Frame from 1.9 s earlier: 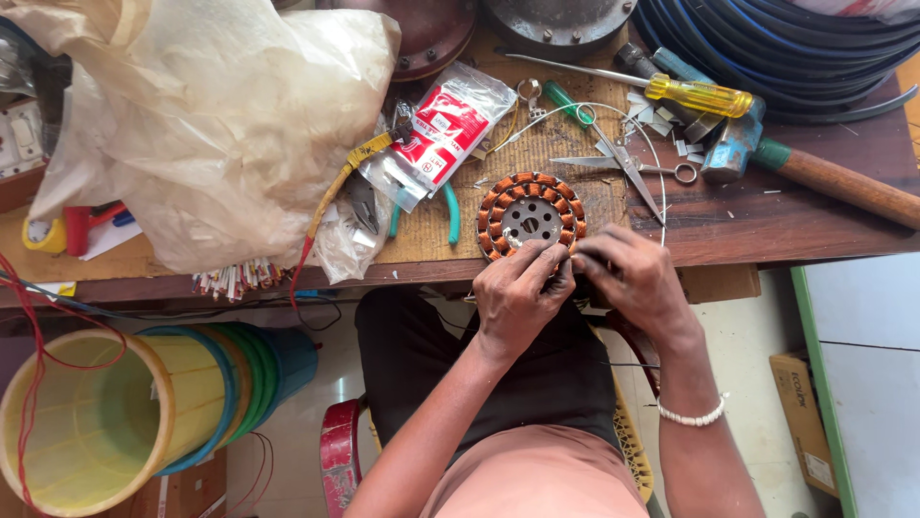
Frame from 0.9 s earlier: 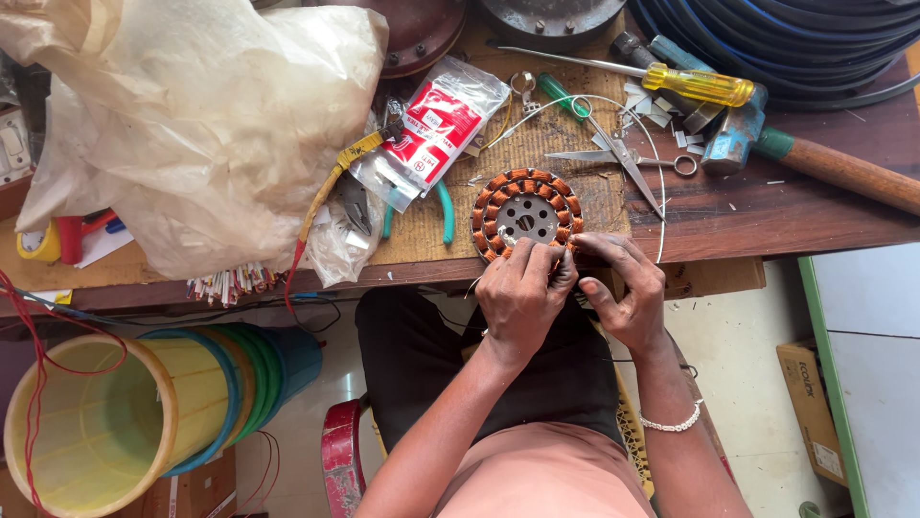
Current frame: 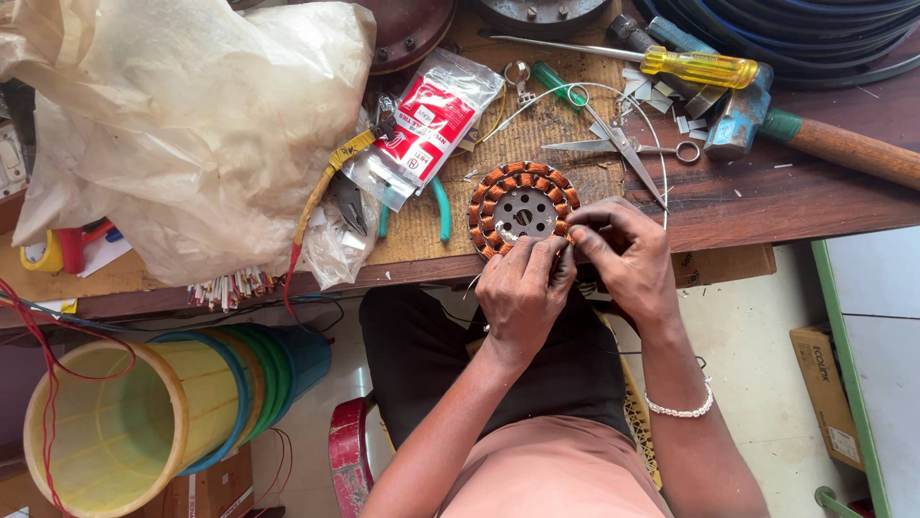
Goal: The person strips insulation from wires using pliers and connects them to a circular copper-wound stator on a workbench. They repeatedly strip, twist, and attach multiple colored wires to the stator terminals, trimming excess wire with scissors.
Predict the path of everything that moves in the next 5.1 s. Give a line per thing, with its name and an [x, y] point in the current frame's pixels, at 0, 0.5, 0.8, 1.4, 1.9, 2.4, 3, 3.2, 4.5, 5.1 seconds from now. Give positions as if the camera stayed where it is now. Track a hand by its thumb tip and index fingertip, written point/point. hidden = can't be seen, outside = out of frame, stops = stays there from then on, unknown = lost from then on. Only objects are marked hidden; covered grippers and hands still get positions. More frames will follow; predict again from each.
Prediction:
left hand: [572, 246]/[559, 242] [568, 249]/[559, 242] [570, 252]/[561, 242] [568, 255]/[563, 237] [563, 260]/[563, 243] [564, 262]/[567, 245] [557, 262]/[567, 240] [563, 258]/[567, 241] [567, 262]/[571, 252] [579, 274]/[573, 265]
right hand: [575, 233]/[575, 216] [582, 248]/[587, 229] [578, 248]/[584, 235] [583, 285]/[586, 233] [588, 256]/[593, 246] [578, 265]/[594, 230] [595, 251]/[581, 258] [586, 263]/[591, 236] [605, 260]/[606, 255] [611, 270]/[598, 251]

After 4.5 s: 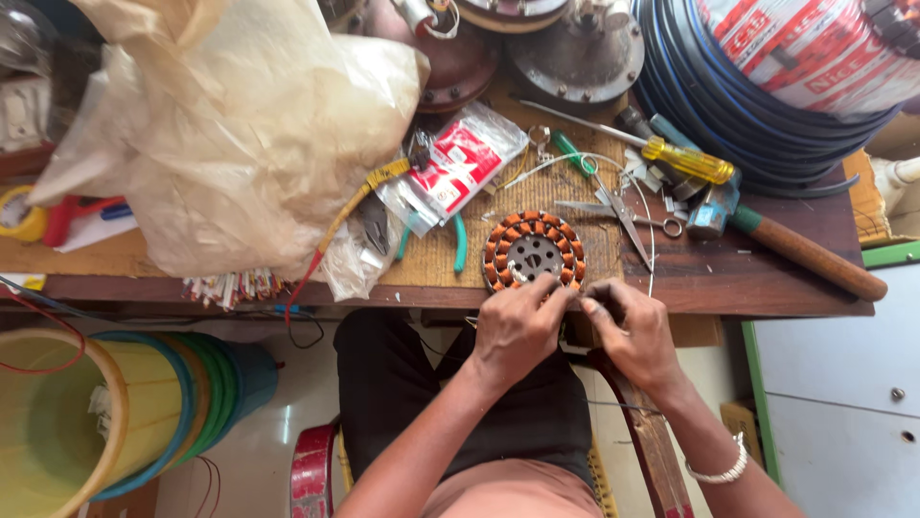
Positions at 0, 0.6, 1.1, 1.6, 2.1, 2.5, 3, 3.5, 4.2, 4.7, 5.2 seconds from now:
red, yellow and blue lead wires with white sleeves: hidden hidden hidden hidden hidden [516, 332] [521, 345] [525, 366] [509, 361] [536, 390] [521, 373]
left hand: [563, 301]/[567, 291] [573, 312]/[570, 302] [570, 307]/[576, 299] [547, 373]/[589, 293] [531, 333]/[598, 237] [569, 278]/[563, 185] [515, 373]/[506, 340] [511, 375]/[513, 350] [519, 366]/[526, 358] [553, 408]/[553, 395] [538, 383]/[536, 375]
right hand: [591, 305]/[591, 302] [599, 313]/[591, 294] [586, 293]/[579, 301] [603, 347]/[584, 358] [591, 383]/[587, 376] [606, 365]/[597, 363] [515, 354]/[518, 333] [526, 378]/[533, 328] [593, 400]/[583, 387] [568, 408]/[563, 395] [550, 377]/[548, 370]

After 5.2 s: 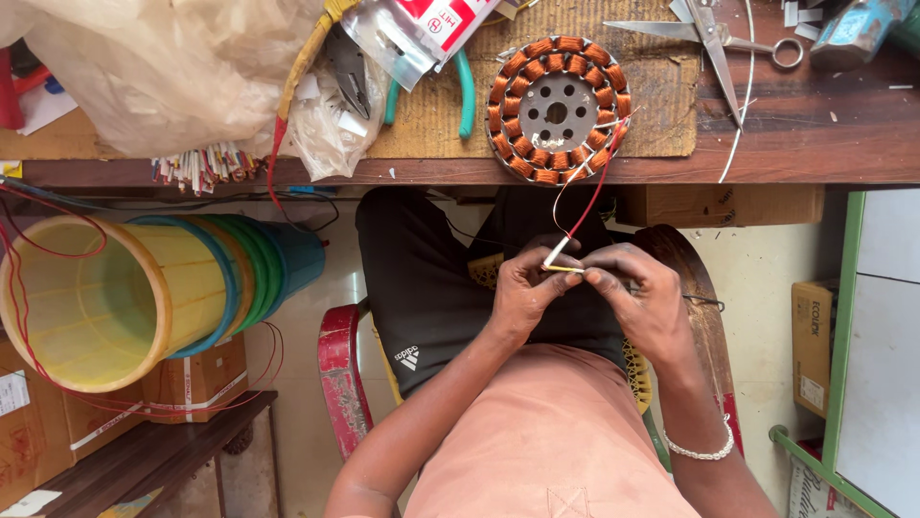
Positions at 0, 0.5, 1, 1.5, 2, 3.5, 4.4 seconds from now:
red, yellow and blue lead wires with white sleeves: [555, 266] [527, 250] [512, 253] [500, 237] [534, 252] [576, 227] [438, 175]
left hand: [575, 278]/[575, 268] [525, 266]/[518, 224] [515, 244]/[506, 215] [562, 265]/[565, 250] [521, 227]/[519, 210] [639, 286]/[649, 267] [324, 107]/[340, 89]
right hand: [588, 273]/[588, 264] [571, 266]/[575, 256] [586, 273]/[586, 257] [585, 267]/[596, 257] [607, 263]/[614, 251] [657, 269]/[668, 266] [621, 179]/[614, 148]

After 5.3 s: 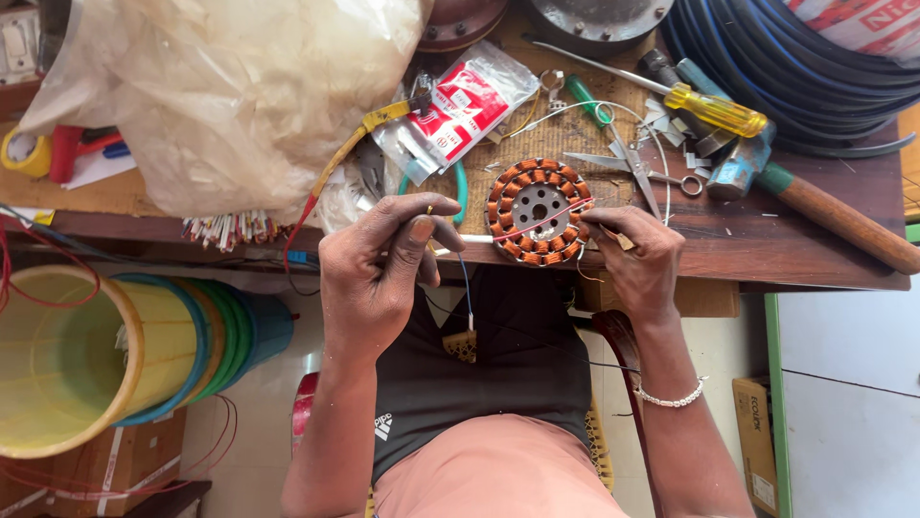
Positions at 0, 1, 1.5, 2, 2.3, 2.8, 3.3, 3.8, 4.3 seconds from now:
left hand: [430, 219]/[448, 205] [592, 230]/[595, 217] [593, 238]/[597, 226] [595, 238]/[597, 226] [595, 238]/[599, 224] [596, 239]/[598, 225] [590, 231]/[592, 216] [592, 237]/[595, 222] [595, 238]/[598, 223]
right hand: [582, 225]/[586, 210] [636, 257]/[640, 250] [644, 246]/[648, 238] [630, 259]/[631, 243] [635, 247]/[641, 238] [616, 210]/[621, 206] [607, 229]/[615, 221] [608, 219]/[612, 207] [607, 212]/[613, 203]

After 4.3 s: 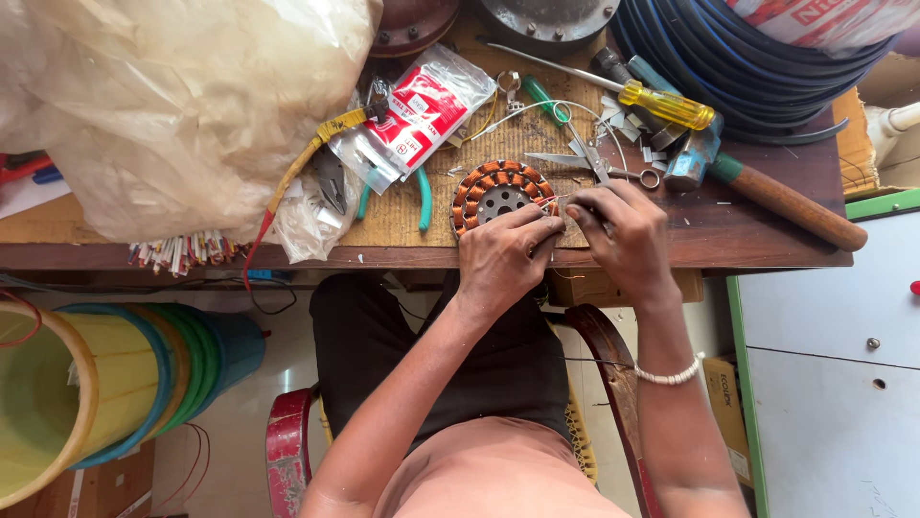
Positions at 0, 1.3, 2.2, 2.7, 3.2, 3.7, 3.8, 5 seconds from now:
round copper-wound stator: [505, 211] [506, 211] [515, 211] [512, 210] [512, 211] [517, 214] [518, 211] [524, 208]
right hand: [570, 210]/[575, 200] [574, 213]/[582, 202] [570, 230]/[572, 220] [573, 251]/[578, 238] [583, 241]/[589, 232] [581, 217]/[587, 208] [581, 205]/[583, 201] [588, 253]/[594, 223]

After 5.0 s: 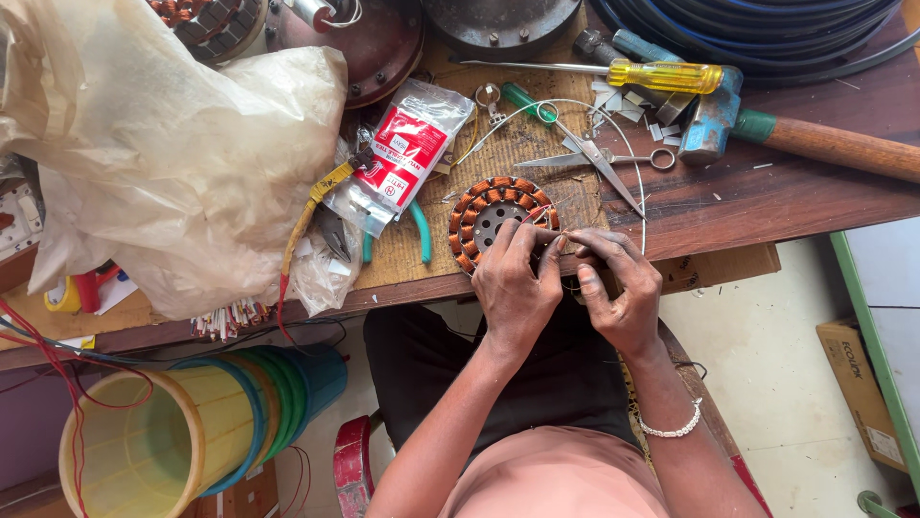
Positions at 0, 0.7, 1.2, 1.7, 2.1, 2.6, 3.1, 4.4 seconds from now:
left hand: [559, 240]/[548, 244] [559, 240]/[549, 243] [559, 241]/[552, 238] [557, 244]/[554, 235] [559, 257]/[557, 243] stops
right hand: [580, 262]/[579, 231] [589, 258]/[579, 233] [583, 236]/[591, 228] [573, 243]/[573, 230] [588, 229]/[585, 232] [578, 259]/[568, 245] [583, 259]/[584, 241] [585, 245]/[586, 245]

